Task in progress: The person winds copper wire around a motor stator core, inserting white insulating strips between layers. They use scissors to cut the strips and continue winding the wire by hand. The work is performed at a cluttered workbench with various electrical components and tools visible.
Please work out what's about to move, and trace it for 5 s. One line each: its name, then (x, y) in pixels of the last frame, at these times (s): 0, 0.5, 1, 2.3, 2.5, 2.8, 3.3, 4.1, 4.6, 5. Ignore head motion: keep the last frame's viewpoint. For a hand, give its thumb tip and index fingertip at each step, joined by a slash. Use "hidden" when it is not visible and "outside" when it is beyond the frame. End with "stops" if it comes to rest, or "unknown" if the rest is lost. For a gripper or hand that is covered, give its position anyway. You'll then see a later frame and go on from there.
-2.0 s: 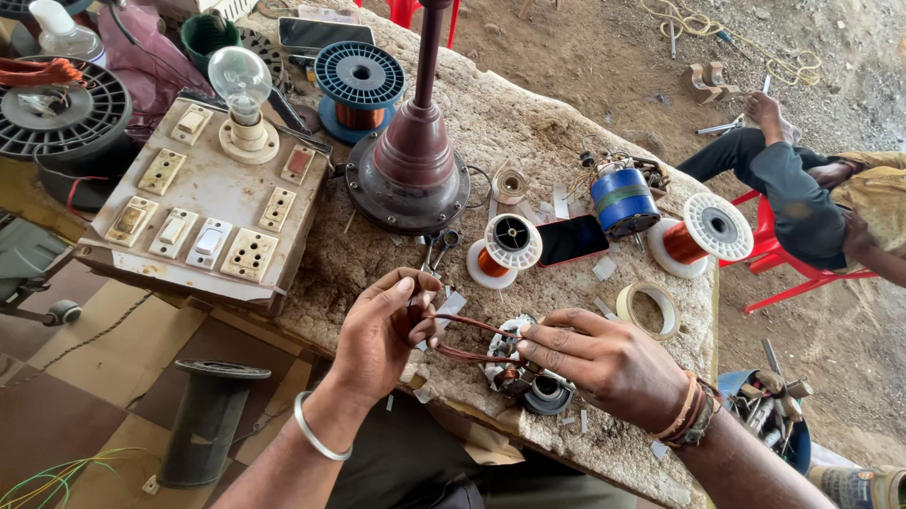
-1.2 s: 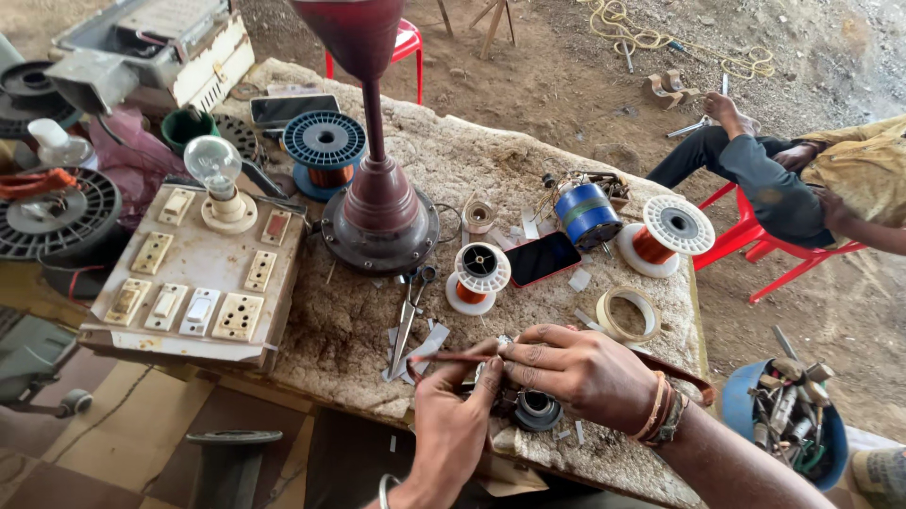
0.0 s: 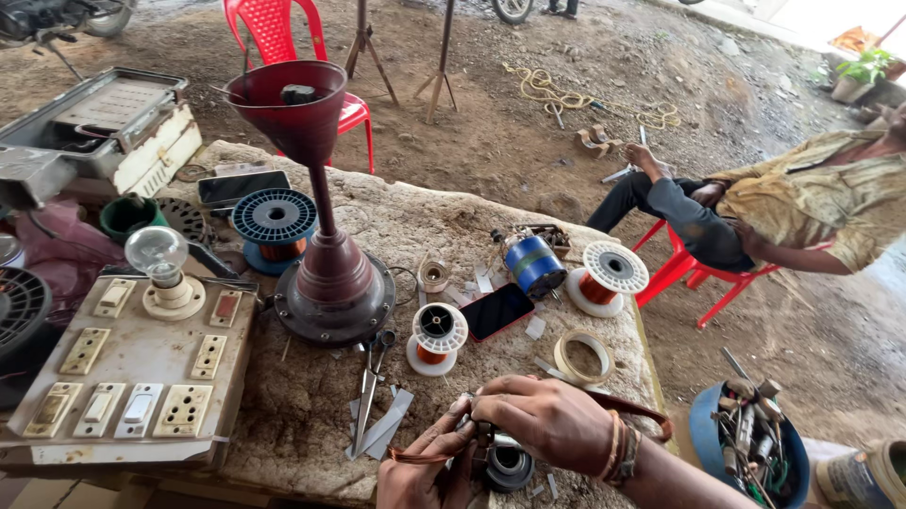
small copper wire coil: (428, 455) (419, 460) (421, 455) (416, 468) (420, 463) (436, 464) (457, 440) (463, 415) stops
left hand: (472, 448)/(471, 425) (463, 459)/(469, 435) (449, 437)/(464, 408) (455, 461)/(466, 427) (457, 452)/(463, 424) (456, 467)/(464, 439) (468, 462)/(474, 438) (469, 446)/(474, 430) (469, 459)/(473, 431) (463, 456)/(466, 419)
right hand: (491, 420)/(479, 405) (444, 490)/(444, 460) (453, 474)/(436, 437) (471, 470)/(448, 432) (449, 463)/(459, 419) (474, 463)/(475, 432) (497, 452)/(507, 435) (485, 447)/(470, 423) (495, 453)/(490, 443) (485, 449)/(483, 427)

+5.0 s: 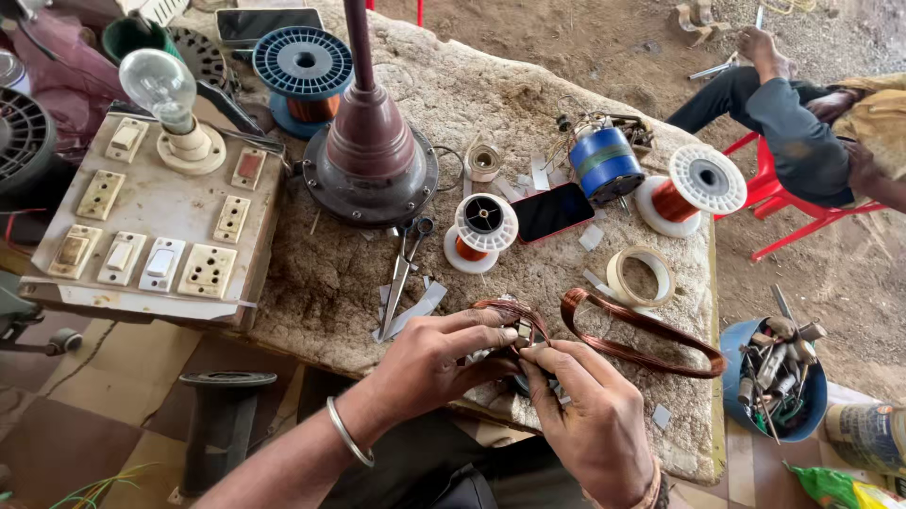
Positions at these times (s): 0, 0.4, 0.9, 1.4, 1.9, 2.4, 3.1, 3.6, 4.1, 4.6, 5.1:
motor stator core: (515, 346) (508, 340) (508, 338) (515, 335) (522, 337) (529, 334) (532, 329) (531, 332) (530, 329) stops
small copper wire coil: (510, 325) (514, 318) (511, 314) (523, 315) (524, 313) (532, 310) (533, 307) (537, 310) (534, 307) stops
left hand: (502, 370)/(512, 333) (494, 358)/(507, 338) (488, 364)/(507, 340) (499, 369)/(519, 338) (502, 353)/(515, 340) (515, 368)/(528, 339) (513, 360)/(526, 337) (520, 357)/(533, 331) (509, 357)/(528, 335) (512, 348)/(529, 330) (511, 347)/(522, 333)
right hand: (529, 368)/(532, 345) (530, 364)/(532, 343) (528, 361)/(531, 341) (534, 362)/(538, 342) (541, 362)/(546, 343) (545, 362)/(549, 341) (541, 361)/(546, 338) (541, 357)/(553, 338) (546, 359)/(553, 338) stops

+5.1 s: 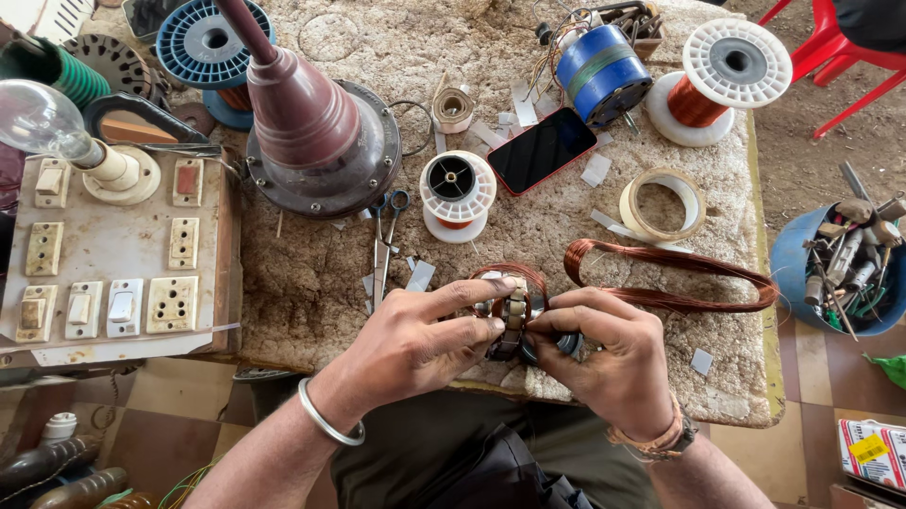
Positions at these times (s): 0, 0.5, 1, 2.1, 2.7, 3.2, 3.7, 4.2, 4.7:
motor stator core: (508, 315) (511, 307) (512, 309) (515, 324) (510, 323) (504, 326) (514, 331) (533, 337) (528, 340)
small copper wire coil: (508, 287) (511, 280) (510, 282) (508, 297) (493, 303) (487, 315) (496, 319) (522, 323) (519, 327)
left hand: (484, 348)/(490, 334) (494, 354)/(494, 333) (497, 360)/(495, 338) (501, 374)/(498, 357) (498, 382)/(483, 373) unknown
right hand: (535, 342)/(537, 320) (541, 332)/(544, 312) (535, 334)/(543, 319) (550, 332)/(544, 315) (539, 331)/(540, 314) (538, 331)/(538, 316) (545, 337)/(546, 320) (558, 346)/(560, 322) (552, 346)/(554, 321)

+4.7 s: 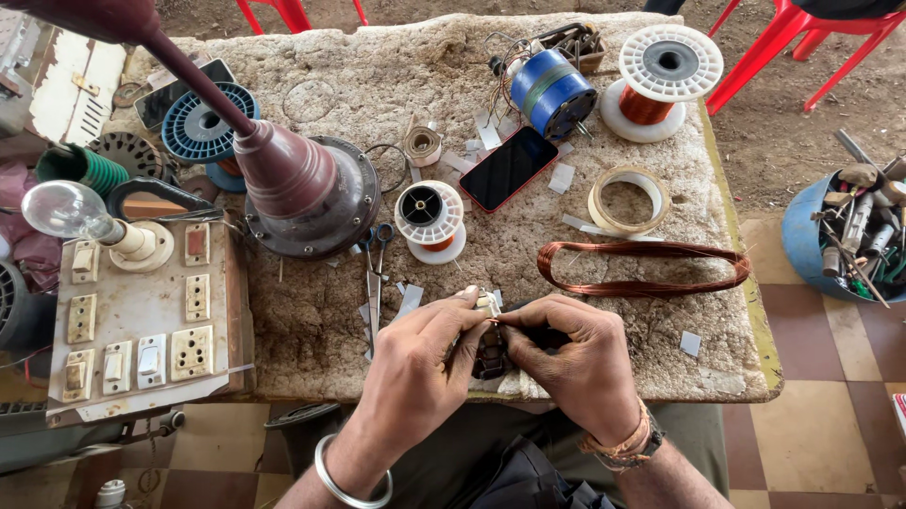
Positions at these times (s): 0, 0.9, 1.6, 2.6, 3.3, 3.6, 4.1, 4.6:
small copper wire coil: (477, 325) (471, 323) (467, 325) (462, 321) (455, 324) (451, 329) (440, 341) (436, 347)
left hand: (481, 334)/(480, 312) (478, 326)/(477, 310) (480, 331)/(474, 314) (471, 318)/(467, 314) (467, 325)/(470, 324) (466, 331)/(466, 327) (457, 327)/(452, 333) (457, 324)/(450, 331)
right hand: (512, 339)/(510, 317) (507, 328)/(507, 309) (507, 334)/(506, 315) (506, 327)/(502, 317) (506, 334)/(504, 321) (504, 331)/(502, 318) (488, 349)/(493, 329) (498, 362)/(487, 337)

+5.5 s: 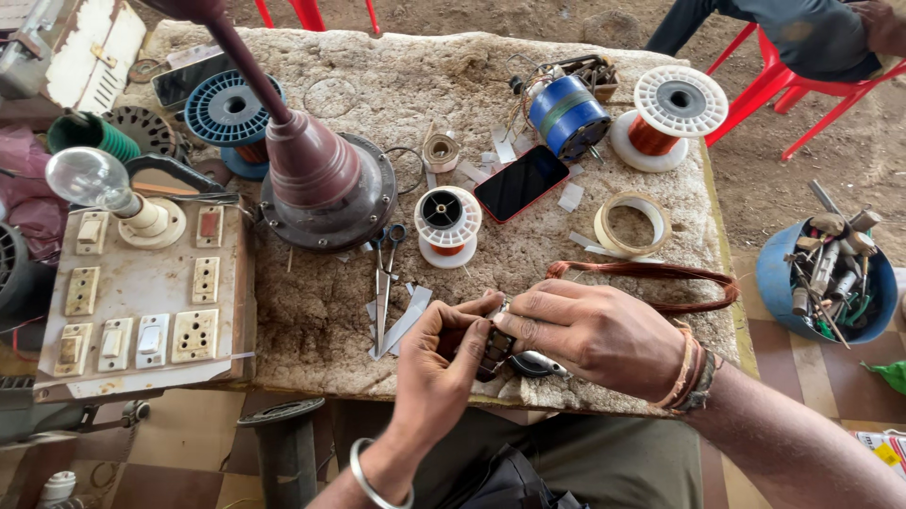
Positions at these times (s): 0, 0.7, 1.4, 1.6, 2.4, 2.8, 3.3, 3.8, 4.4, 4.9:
small copper wire coil: (460, 339) (450, 337) (453, 332) (453, 333) (465, 333) (466, 334) (478, 319) (469, 332) (462, 347) (462, 355)
left hand: (485, 324)/(485, 325) (451, 329)/(433, 289) (433, 326)/(435, 289) (450, 338)/(437, 288) (460, 318)/(455, 294) (488, 361)/(470, 338) (503, 312)/(507, 310) (489, 324)/(492, 316) (484, 334)/(487, 342) (484, 343)/(481, 354)
right hand: (546, 349)/(501, 319) (547, 351)/(501, 322) (549, 348)/(500, 320) (548, 347)/(501, 320) (549, 346)/(504, 316) (549, 345)/(511, 319) (556, 347)/(518, 319) (550, 335)/(507, 319) (529, 368)/(499, 334) (514, 368)/(489, 325)

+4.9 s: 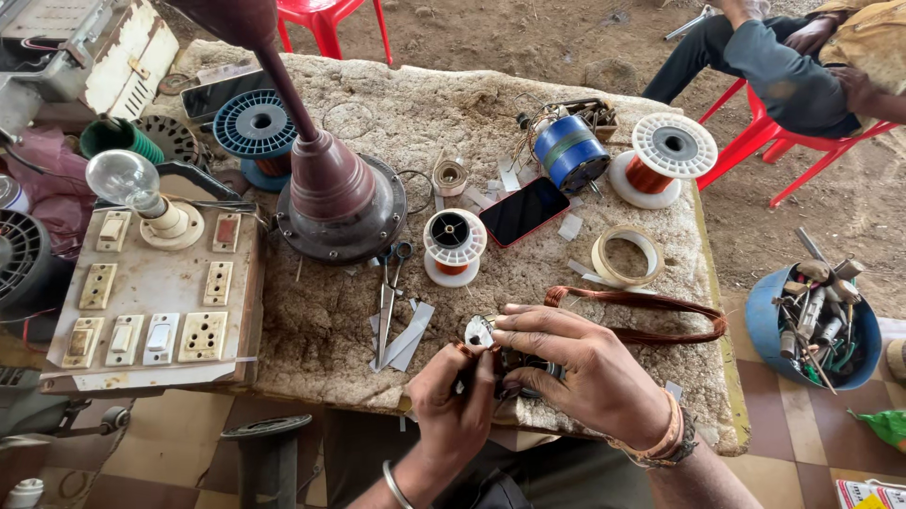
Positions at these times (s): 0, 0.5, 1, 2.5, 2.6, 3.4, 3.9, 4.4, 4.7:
motor stator core: (486, 349) (489, 350) (494, 348) (505, 346) (506, 346) (502, 347) (497, 347) (505, 347) (513, 356)
small copper wire coil: (467, 365) (490, 363) (511, 359) (517, 355) (518, 355) (514, 360) (518, 360) (518, 357) (525, 349)
left hand: (488, 354)/(485, 365) (497, 394)/(488, 388) (502, 393)/(504, 379) (490, 397)/(496, 387) (490, 400)/(501, 387) (491, 390)/(508, 371) (487, 384)/(506, 366) (489, 385)/(509, 363) (495, 373)/(514, 357)
right hand: (516, 379)/(495, 336) (518, 376)/(499, 334) (516, 378)/(512, 338) (535, 359)/(535, 340) (536, 359)/(535, 342) (516, 366)/(514, 332) (528, 364)/(523, 341) (539, 387)/(527, 363) (543, 386)/(529, 352)

